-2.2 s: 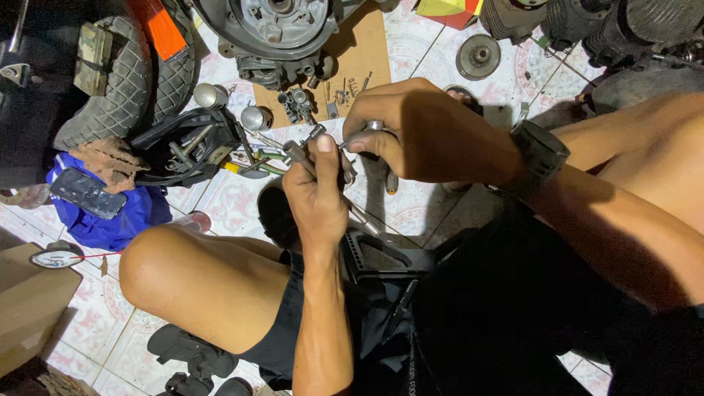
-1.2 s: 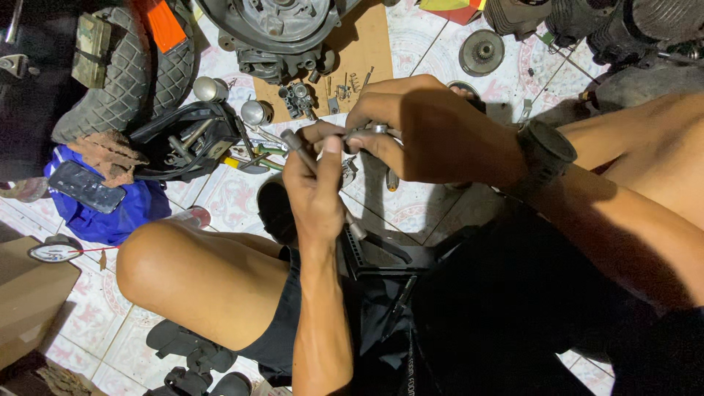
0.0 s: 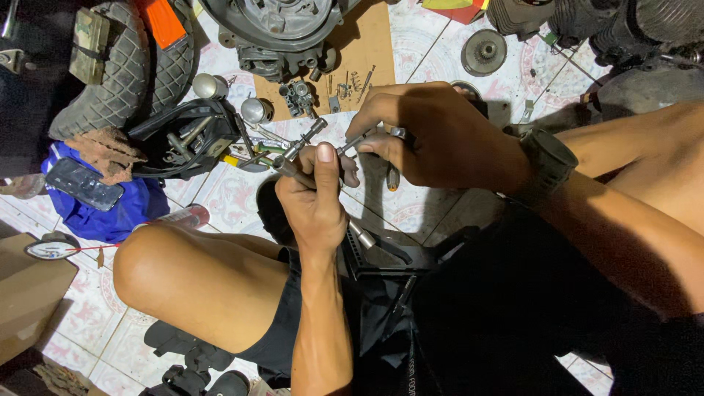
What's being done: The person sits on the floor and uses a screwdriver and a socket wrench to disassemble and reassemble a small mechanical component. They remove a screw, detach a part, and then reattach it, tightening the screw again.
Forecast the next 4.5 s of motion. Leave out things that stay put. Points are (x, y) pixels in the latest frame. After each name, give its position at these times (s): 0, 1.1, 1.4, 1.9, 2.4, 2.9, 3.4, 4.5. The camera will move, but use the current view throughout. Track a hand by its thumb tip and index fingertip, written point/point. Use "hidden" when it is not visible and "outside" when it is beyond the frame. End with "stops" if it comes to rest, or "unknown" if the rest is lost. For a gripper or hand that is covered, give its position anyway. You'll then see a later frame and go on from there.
Y-shaped socket wrench: (321, 191) (310, 165) (308, 154) (305, 145) (320, 144) (380, 117) (395, 95) (395, 111)
silver ring spanner: (370, 133) (372, 106) (371, 116) (374, 99) (333, 133) (387, 114) (400, 111) (387, 57)
gray metal engine component with spring: (348, 171) (348, 171) (348, 171) (348, 171) (348, 171) (348, 171) (340, 163) (336, 138)
left hand: (324, 149)/(344, 182) (334, 148)/(331, 144) (330, 149)/(326, 142) (316, 137)/(310, 135) (316, 136)/(312, 136) (324, 135)/(318, 134) (342, 139)/(334, 140) (352, 145)/(317, 129)
right hand: (363, 143)/(359, 135) (366, 115)/(362, 112) (369, 122)/(368, 120) (359, 108)/(364, 117) (329, 157)/(333, 155) (379, 129)/(379, 125) (397, 114)/(400, 106) (393, 72)/(379, 52)

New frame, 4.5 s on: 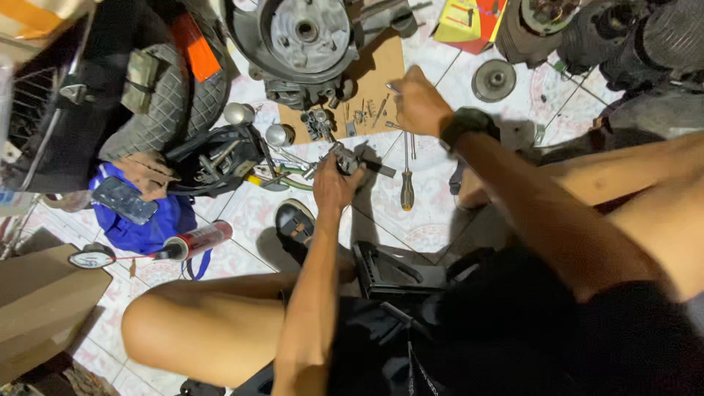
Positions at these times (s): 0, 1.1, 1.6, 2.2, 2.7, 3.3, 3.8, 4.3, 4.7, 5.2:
silver ring spanner: (396, 89) (367, 172) (377, 174) (378, 180) (377, 182) (374, 183) (371, 169) (373, 161) (387, 166) (360, 166)
gray metal engine component with spring: (348, 162) (344, 199) (347, 202) (351, 200) (352, 203) (354, 214) (368, 209) (337, 200) (368, 216) (331, 195)
left hand: (363, 168)/(330, 152) (361, 209)/(333, 192) (364, 206)/(335, 191) (369, 202)/(335, 192) (371, 202)/(339, 193) (375, 227)/(353, 204) (387, 221)/(358, 193) (357, 210)/(345, 184) (387, 235)/(373, 196) (354, 204)/(337, 178)
right hand: (401, 102)/(389, 84) (366, 175)/(350, 159) (370, 173)/(352, 156) (364, 177)/(344, 159) (365, 176)/(344, 165) (375, 190)/(358, 179) (367, 183)/(367, 162) (398, 164)/(386, 150) (383, 152)/(371, 151) (389, 180)/(371, 176)

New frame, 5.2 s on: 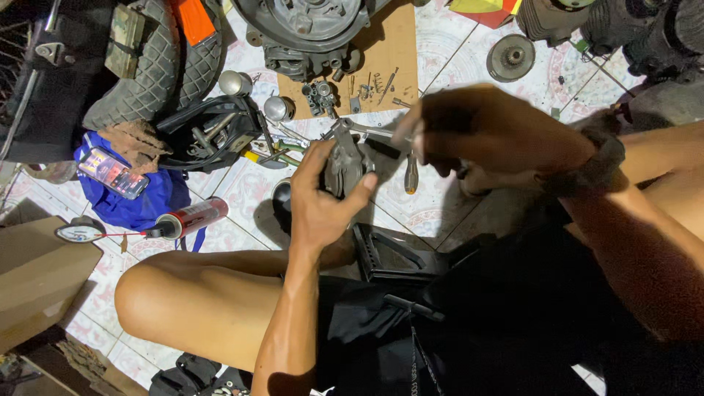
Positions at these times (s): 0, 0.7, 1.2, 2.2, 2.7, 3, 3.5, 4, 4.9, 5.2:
silver ring spanner: (381, 131) (392, 149) (402, 123) (401, 153) (414, 125) (422, 111) (407, 135) (400, 133) (412, 158) (405, 138)
gray metal engine component with spring: (344, 165) (361, 166) (360, 175) (368, 161) (360, 166) (374, 174) (373, 167) (351, 161) (371, 164) (354, 158)
left hand: (370, 175)/(351, 146) (386, 175)/(359, 149) (380, 194)/(368, 153) (382, 175)/(360, 135) (374, 188)/(363, 139) (383, 196)/(381, 150) (383, 182)/(376, 144) (365, 180)/(347, 137) (386, 178)/(371, 140) (368, 174)/(349, 134)
right hand: (414, 148)/(392, 143) (403, 164)/(388, 174) (425, 113)/(422, 107) (417, 175)/(399, 178) (436, 126)/(423, 109) (432, 103)/(441, 109) (414, 132)/(404, 142) (421, 149)/(424, 132) (428, 174)/(399, 180) (429, 157)/(428, 144)

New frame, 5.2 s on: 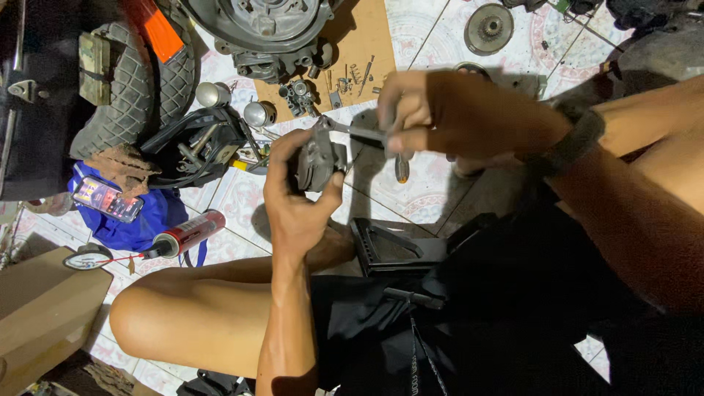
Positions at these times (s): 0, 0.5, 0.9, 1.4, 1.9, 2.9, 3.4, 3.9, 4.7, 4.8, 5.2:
silver ring spanner: (365, 133) (385, 128) (362, 135) (391, 121) (366, 121) (377, 116) (380, 137) (382, 123) (371, 134) (372, 131) (395, 116)
gray metal engine component with spring: (318, 160) (349, 174) (327, 163) (364, 171) (329, 159) (338, 162) (351, 166) (335, 169) (329, 163) (332, 164) (353, 178)
left hand: (334, 174)/(309, 135) (358, 192)/(354, 152) (345, 174)/(322, 138) (368, 193)/(367, 151) (346, 173)/(320, 137) (350, 182)/(335, 141) (365, 181)/(350, 144) (351, 186)/(335, 147) (344, 179)/(328, 140) (344, 185)/(329, 142) (361, 198)/(360, 157)
right hand: (392, 149)/(390, 135) (386, 140)/(376, 133) (390, 154)/(384, 149) (390, 123)/(389, 109) (393, 127)/(384, 116) (396, 112)/(393, 103) (384, 148)/(369, 140) (399, 120)/(391, 104) (386, 156)/(378, 156) (394, 137)/(379, 135) (391, 130)/(398, 127)

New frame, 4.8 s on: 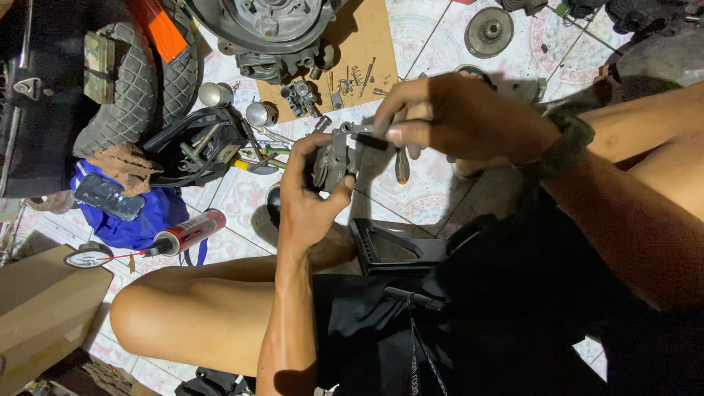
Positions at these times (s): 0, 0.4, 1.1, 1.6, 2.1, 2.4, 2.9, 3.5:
silver ring spanner: (372, 130) (394, 114) (394, 121) (373, 156) (406, 116) (377, 140) (394, 143) (392, 143)
gray metal engine component with spring: (332, 162) (353, 176) (343, 175) (340, 163) (351, 181) (354, 174) (345, 169) (345, 181)
left hand: (344, 183)/(329, 140) (361, 195)/(359, 155) (357, 198)/(346, 154) (361, 175)/(337, 140) (363, 205)/(357, 162) (361, 191)/(354, 152) (359, 189)/(348, 150) (338, 172)/(342, 156)
right hand: (393, 136)/(378, 134) (391, 127)/(397, 125) (396, 117)/(398, 110) (376, 181)/(369, 175) (404, 130)/(401, 122) (382, 161)/(370, 156) (370, 162)/(364, 123) (381, 156)/(373, 145)

